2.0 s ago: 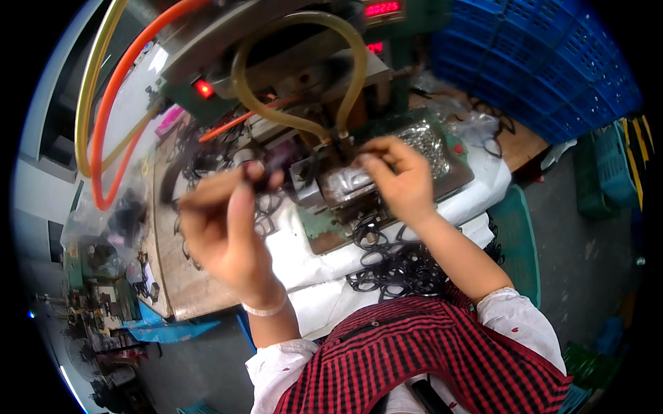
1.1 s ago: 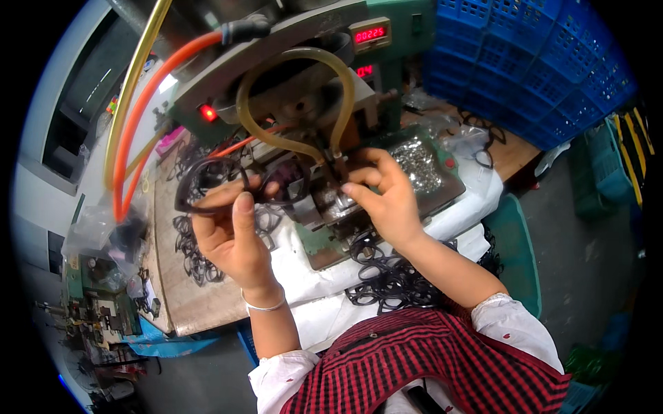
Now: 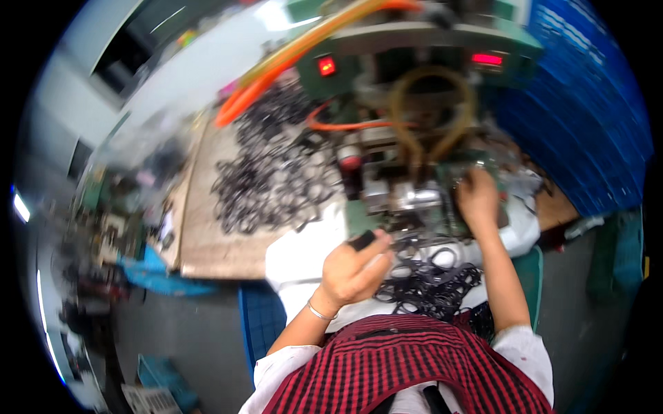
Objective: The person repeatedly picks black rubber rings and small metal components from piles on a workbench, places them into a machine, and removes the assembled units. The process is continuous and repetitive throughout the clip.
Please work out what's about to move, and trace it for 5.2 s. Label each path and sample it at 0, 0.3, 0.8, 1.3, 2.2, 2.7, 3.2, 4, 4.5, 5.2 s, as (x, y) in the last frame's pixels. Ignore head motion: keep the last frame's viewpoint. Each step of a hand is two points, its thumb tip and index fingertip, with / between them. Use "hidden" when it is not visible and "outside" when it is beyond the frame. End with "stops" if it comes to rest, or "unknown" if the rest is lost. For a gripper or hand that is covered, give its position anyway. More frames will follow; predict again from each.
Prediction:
black eyeglass frame: (414, 240) (436, 235) (436, 235) hidden hidden hidden hidden hidden hidden hidden
black eyeglass frame: hidden hidden (302, 197) (315, 160) (417, 235) (443, 235) (443, 235) hidden hidden hidden
black eyeglass frame: hidden hidden hidden hidden hidden hidden hidden (276, 202) (313, 151) (439, 226)
left hand: (373, 255)/(381, 249) (268, 223)/(269, 217) (307, 205)/(311, 196) (325, 179)/(319, 167) (425, 236)/(433, 238) (314, 216)/(313, 209) (284, 207)/(283, 202) (298, 208)/(294, 200) (331, 158)/(321, 148) (429, 245)/(434, 239)
right hand: (467, 183)/(470, 174) (485, 179)/(484, 172) (468, 192)/(468, 184) (421, 184)/(433, 158) (475, 189)/(479, 185) (485, 181)/(483, 175) (491, 203)/(493, 195) (419, 185)/(433, 157) (415, 185)/(435, 158) (485, 186)/(487, 181)

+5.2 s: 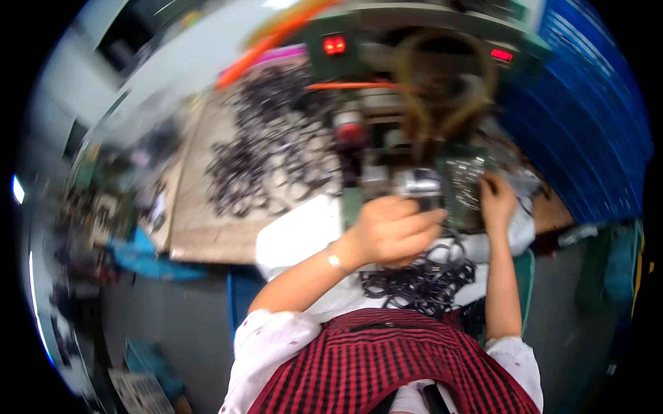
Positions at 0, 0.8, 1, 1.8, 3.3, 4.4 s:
black eyeglass frame: (435, 219) (461, 208) (461, 208) hidden hidden hidden
black eyeglass frame: hidden hidden (292, 178) (332, 127) (442, 224) hidden
black eyeglass frame: hidden hidden hidden hidden (245, 186) (354, 170)
left hand: (427, 234)/(432, 229) (273, 186)/(266, 181) (291, 183)/(288, 178) (349, 134)/(341, 121) (243, 184)/(245, 182) (353, 169)/(345, 166)
right hand: (483, 183)/(485, 179) (474, 173)/(474, 167) (500, 194)/(502, 189) (419, 171)/(432, 147) (474, 182)/(475, 175) (425, 196)/(437, 156)

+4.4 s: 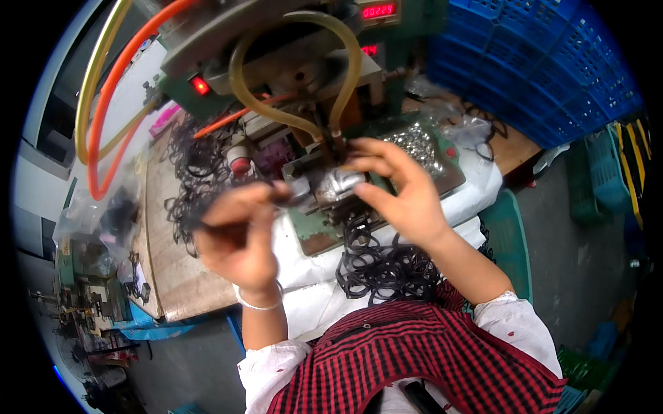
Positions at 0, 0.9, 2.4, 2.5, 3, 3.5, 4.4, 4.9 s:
black eyeglass frame: (259, 202) (379, 217) hidden hidden hidden hidden hidden hidden
black eyeglass frame: hidden hidden (283, 211) (351, 216) (366, 224) (369, 221) (369, 221) hidden
black eyeglass frame: hidden hidden hidden hidden hidden hidden (204, 205) (374, 221)
left hand: (259, 200)/(250, 201) (298, 256)/(293, 249) (282, 217)/(269, 216) (337, 232)/(340, 233) (371, 229)/(377, 224) (197, 227)/(201, 219) (207, 195)/(203, 195) (368, 226)/(365, 230)
right hand: (358, 190)/(357, 144) (421, 152)/(423, 146) (357, 185)/(352, 144) (383, 159)/(374, 140) (419, 149)/(418, 143) (408, 146)/(407, 138) (346, 167)/(350, 132) (418, 160)/(420, 149)

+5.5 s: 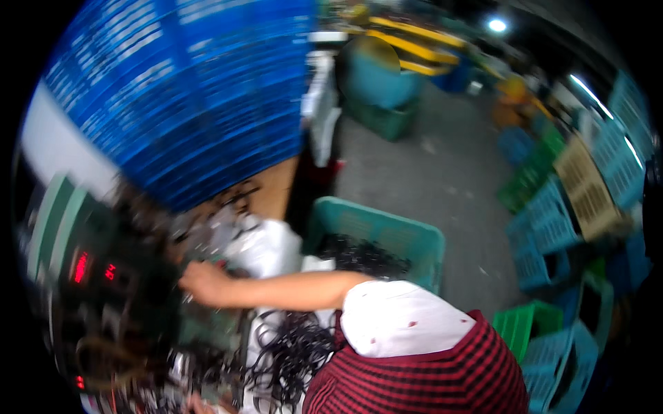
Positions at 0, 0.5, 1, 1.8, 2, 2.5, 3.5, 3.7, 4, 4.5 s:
black eyeglass frame: hidden hidden outside (199, 384) (200, 382) (203, 380) (203, 380) hidden hidden hidden
black eyeglass frame: hidden hidden hidden hidden hidden hidden outside outside (200, 405) (208, 370)
left hand: (220, 394)/(214, 394) outside outside (221, 377)/(210, 388) (228, 374)/(212, 382) outside outside outside (188, 403)/(198, 389) (193, 365)/(212, 354)
right hand: (190, 290)/(188, 286) (195, 299)/(190, 297) (167, 347)/(153, 331) (208, 287)/(202, 279) (201, 280)/(200, 277) (206, 285)/(201, 280) (170, 352)/(153, 332) (171, 365)/(151, 339) (196, 311)/(183, 299) (199, 282)/(198, 279)

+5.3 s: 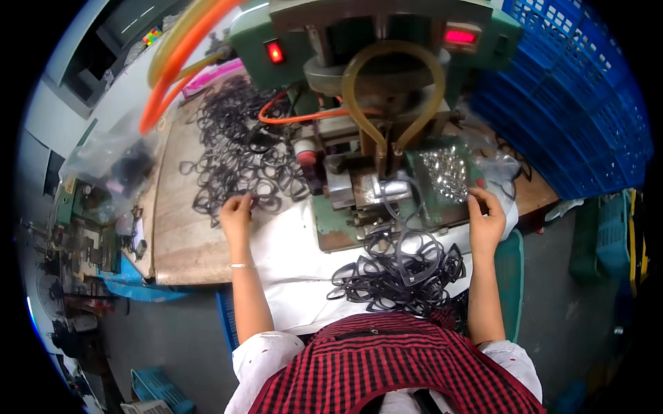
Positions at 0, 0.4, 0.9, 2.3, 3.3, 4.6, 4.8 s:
black eyeglass frame: (247, 203) (262, 186) (286, 184) (424, 222) hidden hidden hidden
black eyeglass frame: hidden hidden hidden hidden (328, 198) (413, 227) (413, 227)
left hand: (254, 197)/(254, 205) (268, 184)/(267, 184) (308, 185)/(303, 174) (255, 172)/(250, 161) (332, 197)/(327, 191) (260, 199)/(263, 186) (255, 199)/(253, 193)
right hand: (471, 199)/(472, 192) (405, 167)/(411, 142) (401, 191)/(407, 155) (472, 197)/(473, 191) (413, 193)/(418, 159) (449, 177)/(449, 171) (469, 201)/(470, 194)

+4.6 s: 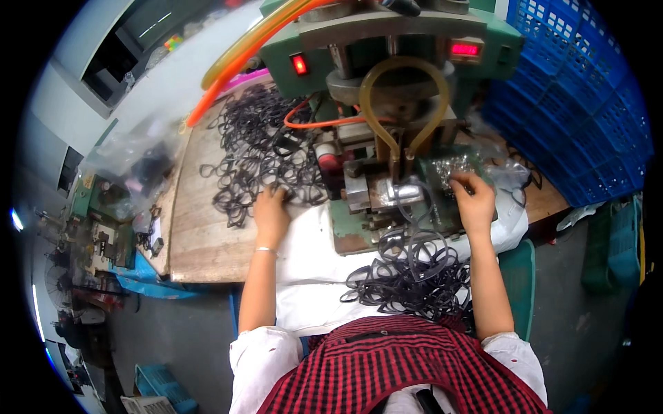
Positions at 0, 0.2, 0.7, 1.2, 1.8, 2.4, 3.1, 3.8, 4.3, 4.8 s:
black eyeglass frame: (278, 195) (275, 204) (294, 205) (356, 218) (420, 229) (422, 230) (422, 230) hidden hidden hidden
black eyeglass frame: hidden hidden hidden hidden hidden hidden (274, 198) (328, 218) (409, 233) (428, 230)
left hand: (277, 207)/(281, 195) (273, 207)/(271, 201) (286, 195)/(296, 194) (349, 206)/(369, 211) (408, 211)/(427, 227) (331, 200)/(311, 180) (292, 202)/(272, 195) (339, 234)/(336, 234) (400, 244)/(415, 238) (246, 210)/(245, 204)
right hand: (457, 185)/(458, 179) (477, 207)/(478, 201) (410, 178)/(420, 153) (438, 207)/(446, 178) (461, 180)/(464, 177) (440, 172)/(440, 164) (415, 177)/(421, 155) (451, 193)/(456, 174) (463, 180)/(467, 177) (472, 198)/(472, 192)

